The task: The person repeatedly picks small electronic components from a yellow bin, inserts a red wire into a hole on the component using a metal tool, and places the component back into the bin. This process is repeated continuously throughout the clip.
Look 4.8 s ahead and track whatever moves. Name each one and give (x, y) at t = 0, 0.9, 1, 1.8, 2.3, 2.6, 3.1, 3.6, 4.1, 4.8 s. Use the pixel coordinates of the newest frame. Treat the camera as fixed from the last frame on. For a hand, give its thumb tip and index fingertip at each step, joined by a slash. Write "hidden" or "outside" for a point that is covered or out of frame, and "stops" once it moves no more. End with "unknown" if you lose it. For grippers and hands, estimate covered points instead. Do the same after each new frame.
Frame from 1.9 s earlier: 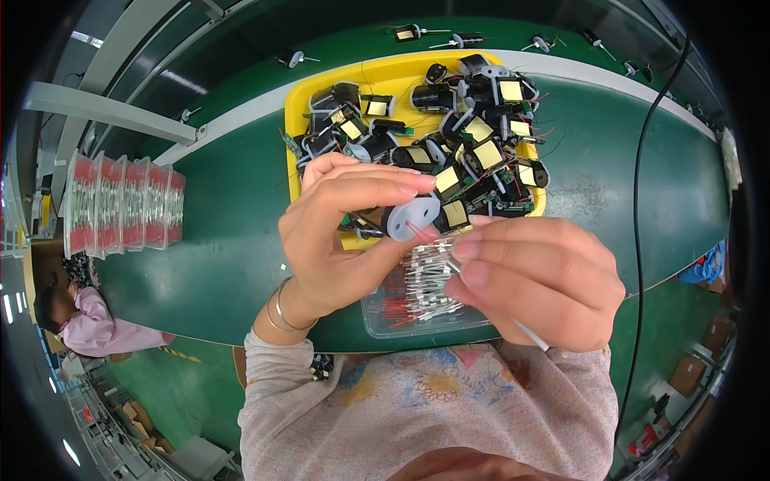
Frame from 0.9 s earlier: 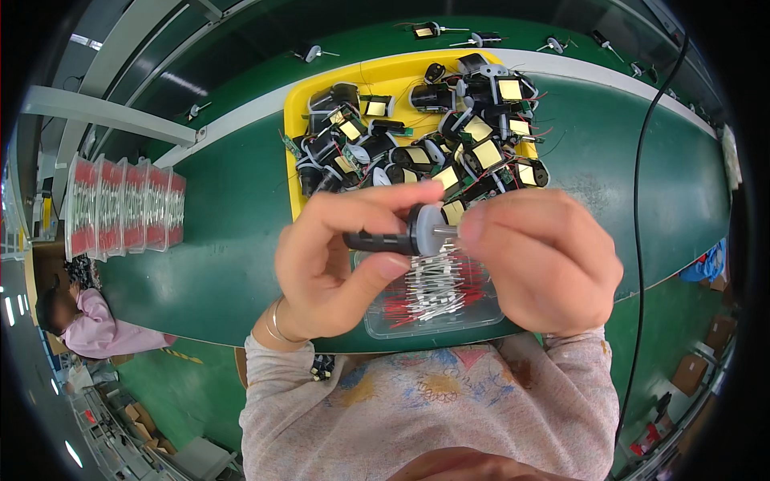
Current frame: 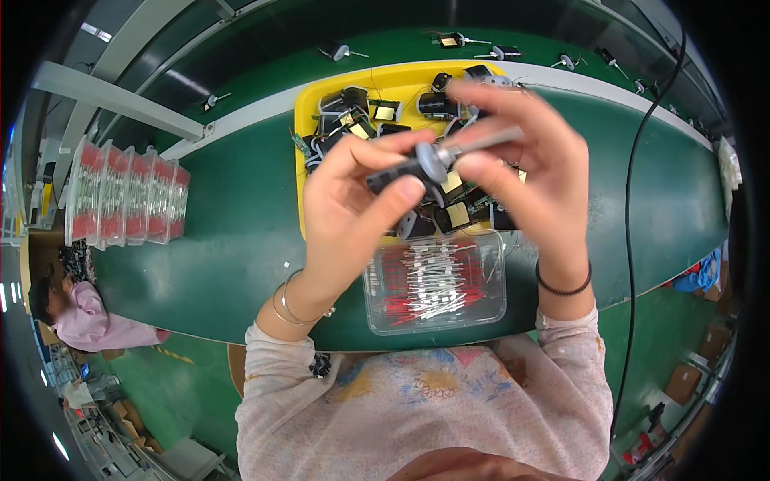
black electronic component with gray cap: (411, 172) (308, 47) (326, 51) stops
metal probe with red wires: (474, 144) (331, 37) (344, 48) stops
black electronic component with gray cap: hidden hidden hidden (407, 104) (399, 192) (416, 242) (419, 227) (408, 221) (424, 237) (422, 206)
metal probe with red wires: hidden hidden hidden hidden (473, 260) (489, 175) (460, 153) (502, 153) (484, 179) (580, 223)
left hand: (416, 187)/(398, 168) (311, 47)/(306, 46) (327, 46)/(320, 39) (420, 120)/(410, 85) (417, 224)/(407, 152) (419, 295)/(438, 227) (417, 280)/(447, 210) (418, 282)/(425, 206) (429, 288)/(448, 229) (443, 239)/(427, 180)
right hand: (470, 159)/(464, 110) (536, 118)/(549, 75) (542, 120)/(545, 95) (458, 269)/(450, 256) (479, 260)/(483, 246) (505, 167)/(506, 140) (471, 174)/(471, 152) (494, 163)/(477, 137) (484, 187)/(464, 161) (549, 243)/(572, 199)

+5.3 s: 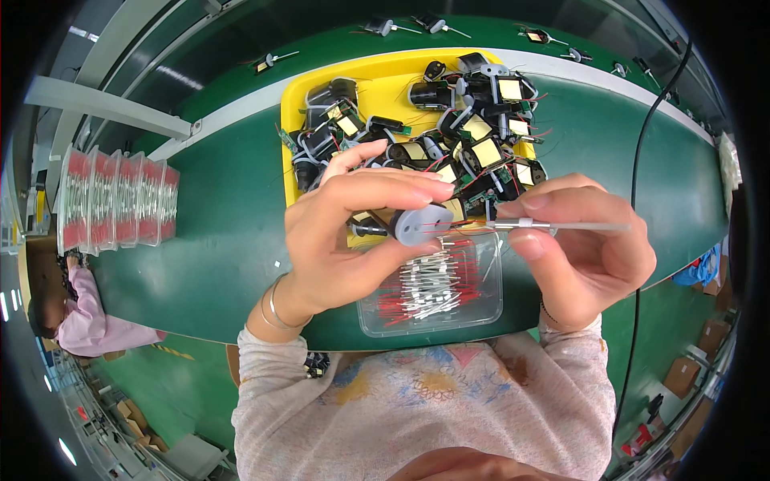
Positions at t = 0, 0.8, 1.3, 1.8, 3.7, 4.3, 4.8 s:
black electronic component with gray cap: (414, 224) (420, 222) (417, 224) (415, 230) (403, 241) (414, 233) (403, 229)
metal probe with red wires: (535, 225) (518, 263) (502, 291) (507, 292) (475, 309) (453, 242) (451, 228)
left hand: (435, 241)/(417, 198) (433, 241)/(409, 195) (431, 236)/(402, 194) (429, 242)/(401, 198) (424, 249)/(381, 213) (423, 258)/(386, 207) (404, 243)/(394, 219)
right hand: (517, 232)/(539, 209) (482, 257)/(521, 239) (460, 279)/(509, 266) (460, 279)/(514, 268) (447, 302)/(489, 305) (466, 251)/(478, 229) (475, 255)/(470, 230)

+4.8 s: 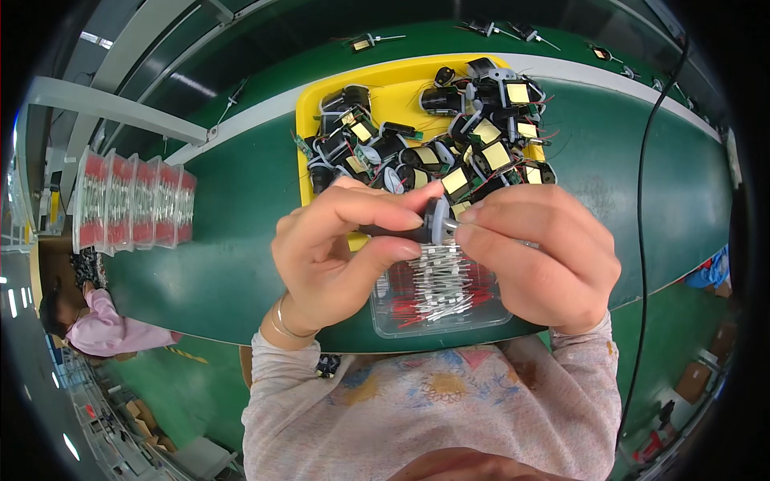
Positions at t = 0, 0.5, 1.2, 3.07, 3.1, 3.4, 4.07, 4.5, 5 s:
black electronic component with gray cap: (411, 225) (404, 218) (386, 166) hidden hidden (333, 84) stops
metal probe with red wires: (457, 225) (455, 213) (443, 108) hidden hidden (347, 66) stops
black electronic component with gray cap: (440, 101) (440, 101) hidden (436, 134) (433, 142) (410, 191) (403, 194) (427, 226) (424, 212)
metal probe with red wires: hidden hidden hidden hidden hidden hidden (499, 162) (487, 170) (535, 269)
left hand: (415, 242)/(404, 219) (424, 241)/(403, 209) (389, 174)/(371, 154) (437, 154)/(434, 114) (438, 165)/(437, 123) (417, 216)/(403, 167) (395, 205)/(413, 159) (435, 267)/(451, 206) (442, 250)/(414, 184)
right hand: (482, 252)/(475, 227) (477, 230)/(468, 213) (422, 145)/(430, 123) (456, 266)/(451, 255) (455, 265)/(451, 254) (449, 285)/(444, 274) (519, 152)/(521, 127) (484, 176)/(484, 148) (500, 279)/(547, 269)

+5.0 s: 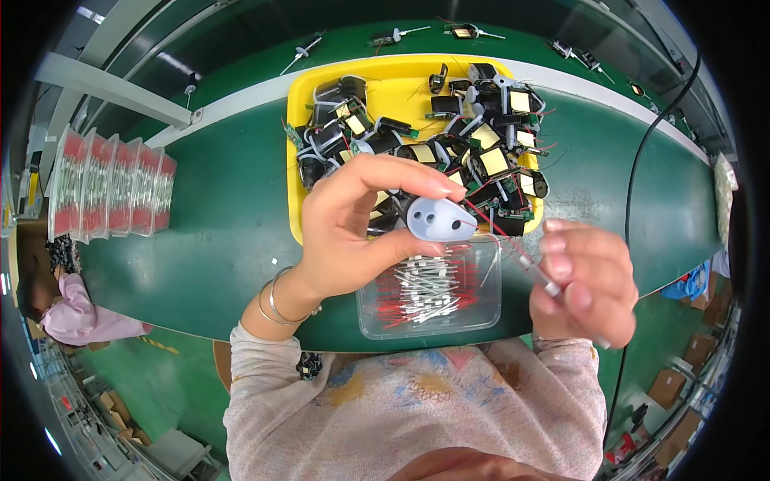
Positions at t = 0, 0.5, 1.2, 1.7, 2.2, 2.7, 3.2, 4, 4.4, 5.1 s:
black electronic component with gray cap: (433, 218) (421, 206) (426, 211) (430, 215) (431, 218) (434, 217) (439, 209) (441, 216) (437, 259) (420, 233)
metal probe with red wires: (549, 285) (489, 284) (515, 291) (505, 291) (488, 313) (501, 283) (521, 269) (496, 222) (481, 263) (510, 221)
left hand: (449, 259)/(428, 189) (427, 221)/(420, 176) unknown
right hand: (511, 292)/(562, 287) (475, 289)/(510, 295) (489, 294)/(525, 299) (486, 288)/(521, 295) (473, 304)/(499, 318) (478, 288)/(509, 282) (478, 260)/(515, 256) (489, 239)/(497, 211) (490, 284)/(486, 245) (475, 213)/(511, 140)

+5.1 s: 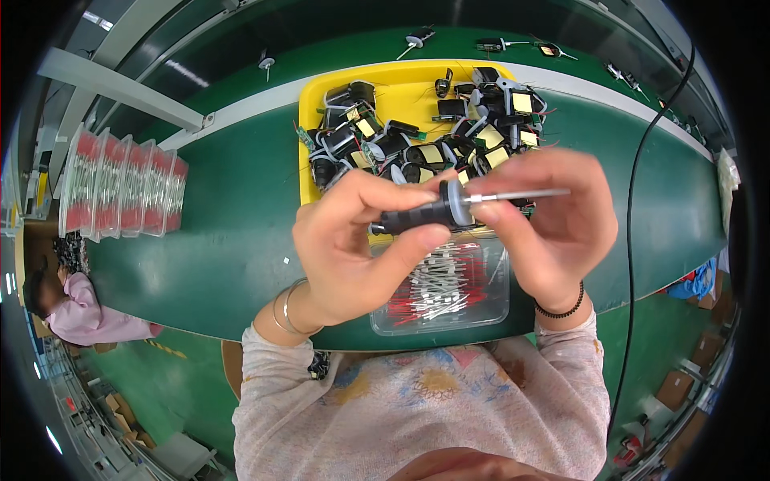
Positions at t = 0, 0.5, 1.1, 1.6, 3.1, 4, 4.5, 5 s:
black electronic component with gray cap: (427, 210) (403, 140) (356, 50) stops
metal probe with red wires: (508, 196) (449, 85) (371, 36) (381, 38) stops
black electronic component with gray cap: (403, 129) (403, 129) (403, 129) (403, 107) (425, 198) (418, 214) (426, 182) (427, 186)
metal probe with red wires: hidden hidden hidden hidden (501, 163) (544, 167) (560, 214) (506, 250)
left hand: (439, 229)/(422, 195) (402, 151)/(386, 134) (360, 36)/(349, 32) (399, 124)/(402, 108) (451, 279)/(447, 202) (448, 286)/(443, 216) (457, 235)/(446, 169) (439, 218)/(425, 159)
right hand: (479, 202)/(509, 131) (435, 118)/(436, 96) (577, 100)/(604, 146) (439, 296)/(433, 281) (486, 170)/(489, 141) (520, 182)/(539, 155) (531, 247)/(572, 210) (486, 271)/(531, 250)

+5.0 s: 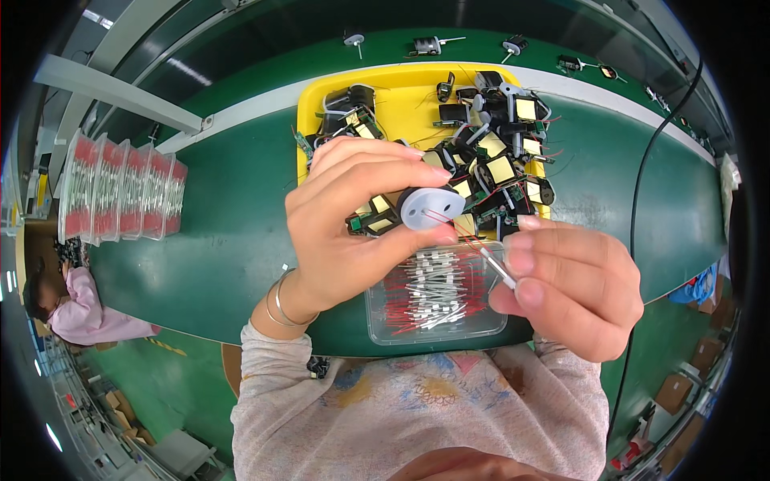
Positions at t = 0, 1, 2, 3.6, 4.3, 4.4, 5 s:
black electronic component with gray cap: (426, 208) (425, 198) (435, 215) (409, 193) (379, 58) (373, 50) (379, 40)
metal probe with red wires: (505, 277) (471, 265) (477, 234) (470, 189) (412, 28) (402, 25) (376, 25)
left hand: (438, 234)/(425, 175) (431, 214)/(415, 168) (430, 231)/(432, 182) (434, 223)/(419, 158) (388, 54)/(383, 43) (381, 47)/(375, 38) (436, 105)/(446, 96)
right hand: (484, 295)/(531, 282) (474, 283)/(490, 274) (467, 256)/(479, 239) (476, 207)/(472, 159) (579, 82)/(586, 39) (595, 91)/(604, 51) (610, 177)/(615, 132)

